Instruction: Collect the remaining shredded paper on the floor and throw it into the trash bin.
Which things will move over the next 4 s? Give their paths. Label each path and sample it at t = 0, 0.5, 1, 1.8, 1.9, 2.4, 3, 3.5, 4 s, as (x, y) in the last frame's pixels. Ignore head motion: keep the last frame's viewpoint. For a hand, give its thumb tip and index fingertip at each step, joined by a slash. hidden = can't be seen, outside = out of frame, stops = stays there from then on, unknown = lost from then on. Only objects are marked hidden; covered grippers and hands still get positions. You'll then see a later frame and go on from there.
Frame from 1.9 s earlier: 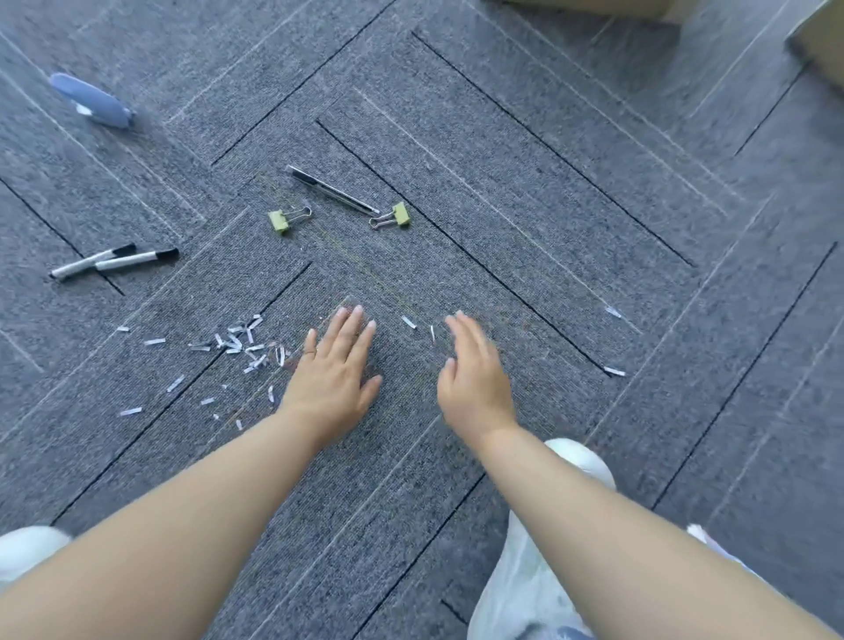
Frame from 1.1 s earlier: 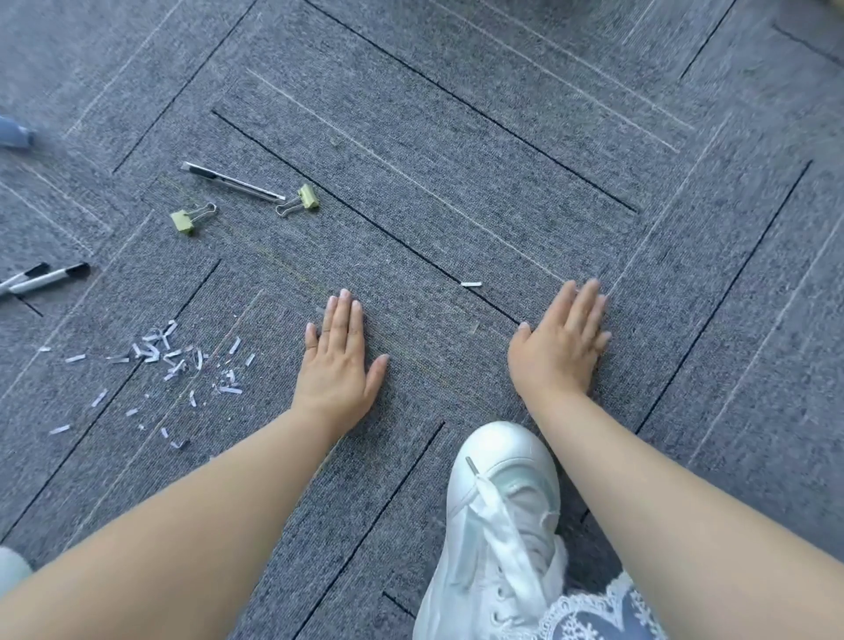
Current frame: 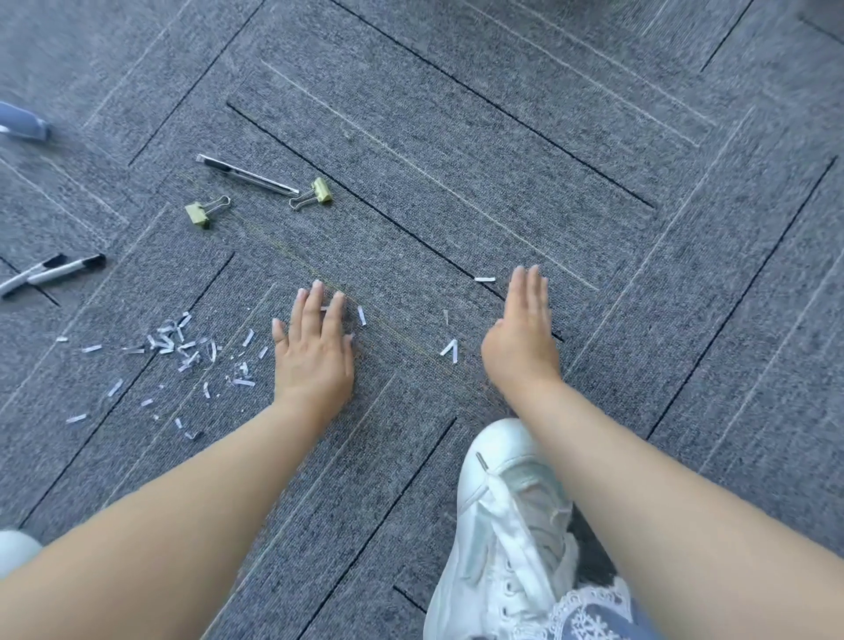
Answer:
white shredded paper scraps: (187, 351) (186, 349) (179, 348) (193, 341) (192, 341) (228, 349) (225, 350) stops
left hand: (345, 330)/(334, 283) (340, 342)/(323, 294) (268, 354)/(258, 308) (249, 370)/(234, 320) (243, 369)/(227, 319) (219, 373)/(200, 324) (191, 407)/(169, 357) (164, 401)/(136, 351) (145, 417)/(109, 372)
right hand: (510, 324)/(524, 259) (441, 370)/(471, 312) (440, 332)/(450, 269) (293, 385)/(293, 330) (316, 347)/(312, 291) (280, 368)/(264, 318) (235, 375)/(254, 318) (209, 364)/(217, 309) (174, 415)/(181, 353)

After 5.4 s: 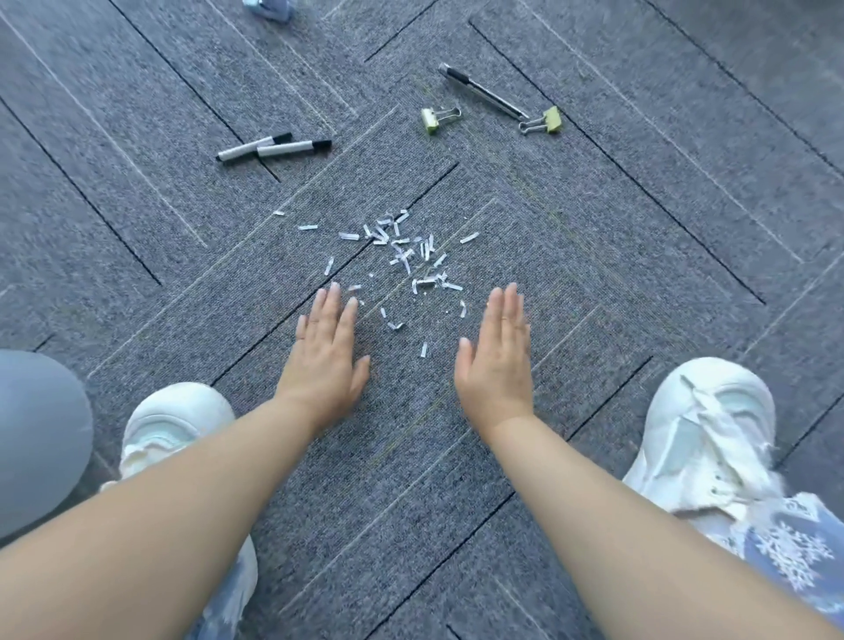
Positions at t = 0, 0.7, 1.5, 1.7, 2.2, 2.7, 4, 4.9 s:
white shredded paper scraps: (409, 253) (424, 259) (430, 285) (439, 294) (437, 298) (427, 300) (425, 287) outside
left hand: (369, 350)/(345, 290) (382, 371)/(341, 285) (369, 259)/(333, 182) (326, 263)/(272, 201) (364, 298)/(324, 191) (390, 316)/(364, 240) (364, 240)/(350, 253) unknown
right hand: (464, 333)/(502, 285) (412, 369)/(468, 275) (394, 252)/(414, 185) (420, 273)/(460, 207) (406, 288)/(430, 210) (389, 284)/(386, 215) (400, 228)/(417, 240) unknown

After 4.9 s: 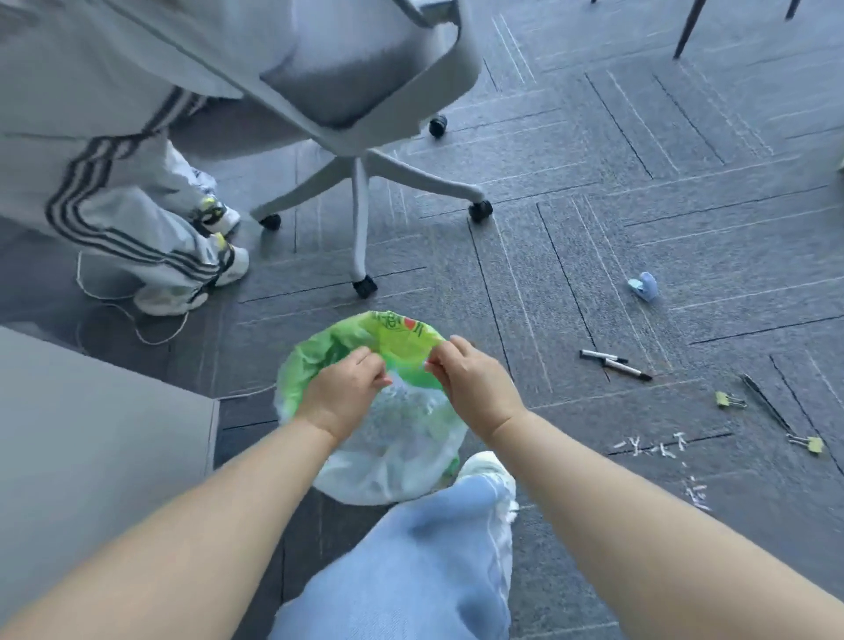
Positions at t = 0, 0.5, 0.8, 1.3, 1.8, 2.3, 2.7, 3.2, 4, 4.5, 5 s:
white shredded paper scraps: (406, 371) (408, 411) (683, 458) (683, 458) (683, 458) (683, 458) (670, 460) (663, 458) (642, 457) (637, 460) (629, 461)
left hand: (394, 376)/(379, 374) (353, 412)/(358, 388) (345, 405)/(355, 367) (501, 389)/(491, 371) (720, 434)/(715, 413) (641, 460)/(634, 427) (629, 451)/(624, 445) (644, 446)/(640, 447) (645, 447)/(641, 442) (642, 452)/(641, 434) (649, 453)/(640, 448)
right hand: (425, 360)/(439, 367) (414, 400)/(406, 392) (407, 399)/(389, 374) (571, 408)/(554, 383) (800, 470)/(786, 449) (697, 500)/(700, 472) (695, 489)/(692, 480) (696, 481)/(696, 483) (682, 473)/(680, 467) (681, 483)/(688, 462) (691, 491)/(687, 483)

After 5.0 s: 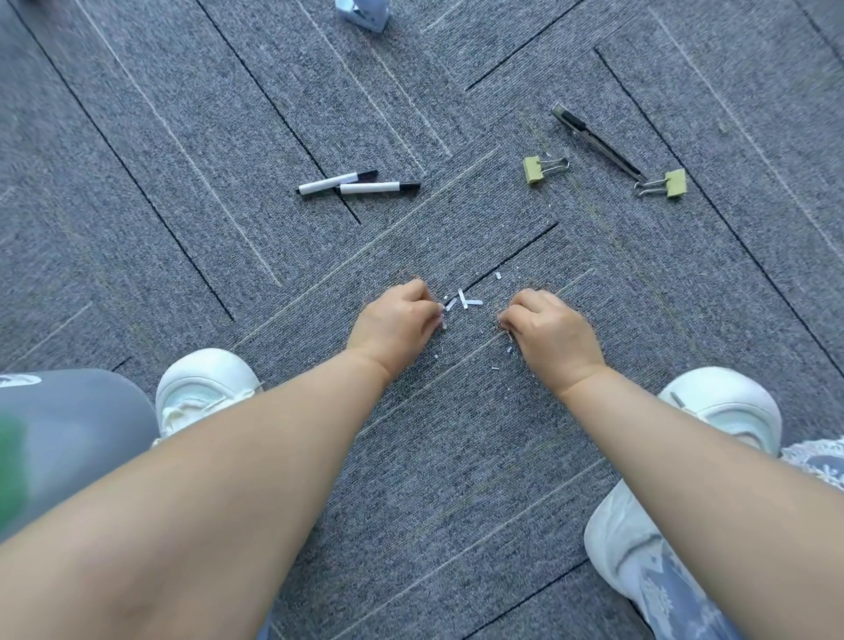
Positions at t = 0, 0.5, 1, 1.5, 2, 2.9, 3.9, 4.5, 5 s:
white shredded paper scraps: (466, 306) (464, 306) (435, 280) outside (52, 394) (459, 302) (459, 302) (467, 302) (458, 302)
left hand: (442, 316)/(435, 309) (443, 306)/(444, 310) (359, 272)/(364, 276) outside outside (14, 285)/(83, 237) (423, 318)/(406, 294) (416, 305)/(405, 309) (423, 303)/(417, 291)
right hand: (520, 335)/(510, 330) (529, 335)/(516, 330) (454, 262)/(454, 267) outside outside (339, 294)/(312, 253) (495, 291)/(510, 262) (499, 269)/(503, 272) (468, 302)/(466, 299)

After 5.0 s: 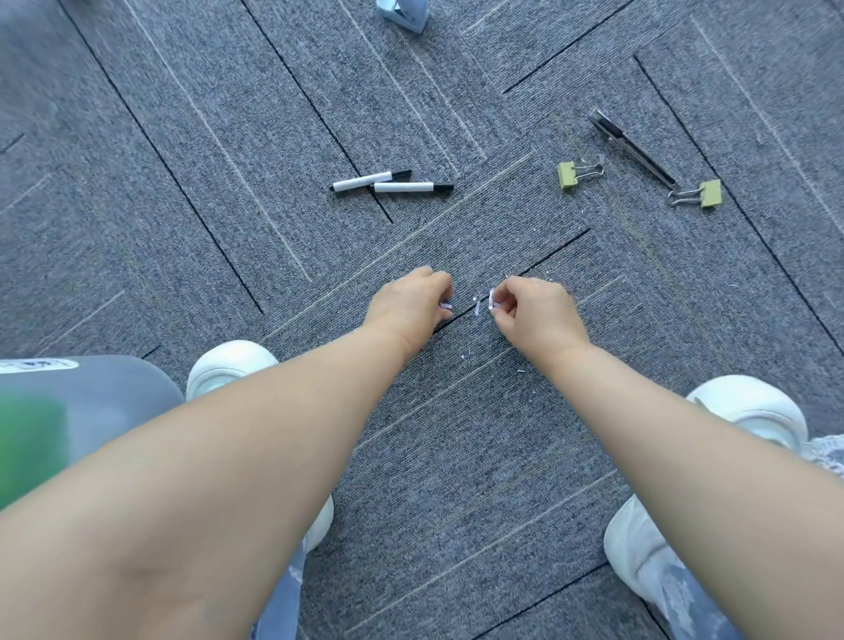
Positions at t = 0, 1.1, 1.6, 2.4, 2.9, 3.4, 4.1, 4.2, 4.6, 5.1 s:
white shredded paper scraps: (480, 303) (479, 303) (488, 305) (531, 340) (520, 340) (530, 324) (299, 197) (132, 210) outside outside
left hand: (452, 304)/(445, 292) (468, 304)/(466, 291) (479, 299)/(473, 296) (480, 295)/(475, 297) (511, 302)/(512, 291) (496, 301)/(504, 304) (78, 203)/(105, 206) outside outside outside
right hand: (497, 305)/(494, 301) (503, 293)/(497, 286) (517, 293)/(517, 293) (558, 347)/(551, 339) (560, 359)/(556, 356) (585, 301)/(581, 305) (289, 165)/(297, 173) outside outside outside

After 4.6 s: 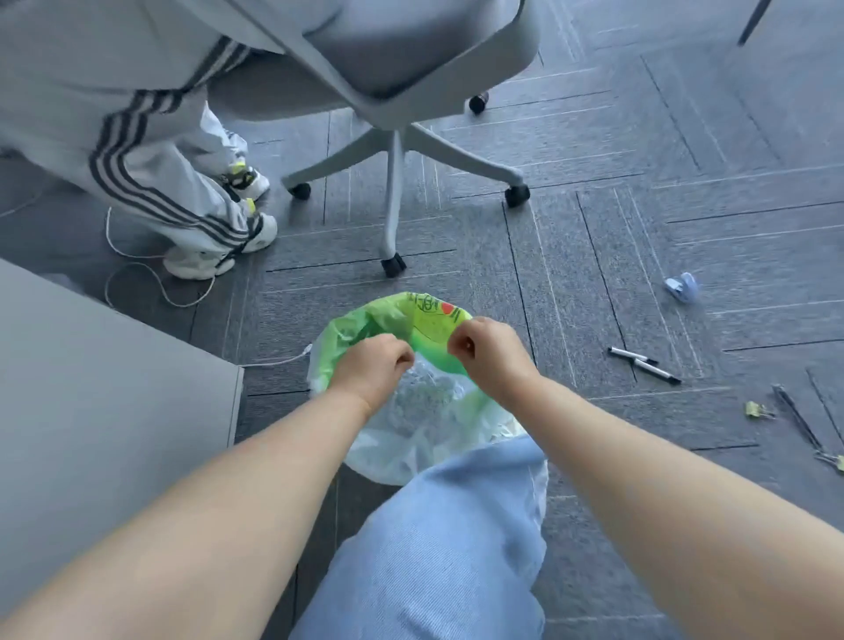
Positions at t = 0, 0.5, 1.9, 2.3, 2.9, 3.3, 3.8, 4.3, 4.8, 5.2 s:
white shredded paper scraps: (433, 354) (423, 380) (717, 499) (717, 499) (707, 496) (701, 492) (702, 499) (697, 495) (693, 506) (684, 499)
left hand: (405, 357)/(409, 355) (393, 372)/(393, 372) (739, 432)/(735, 432) (685, 477)/(681, 467) (657, 475)/(652, 470) (668, 474)/(665, 470) (667, 470)/(658, 471) (660, 461)/(655, 459) (661, 470)/(656, 473) (656, 469)/(651, 471)
right hand: (461, 349)/(453, 351) (443, 371)/(434, 367) (799, 489)/(785, 480) (735, 512)/(737, 508) (730, 498)/(723, 498) (714, 490)/(704, 484) (716, 495)/(714, 497) (709, 499)/(706, 500) (702, 510)/(699, 511) (699, 505)/(692, 503)

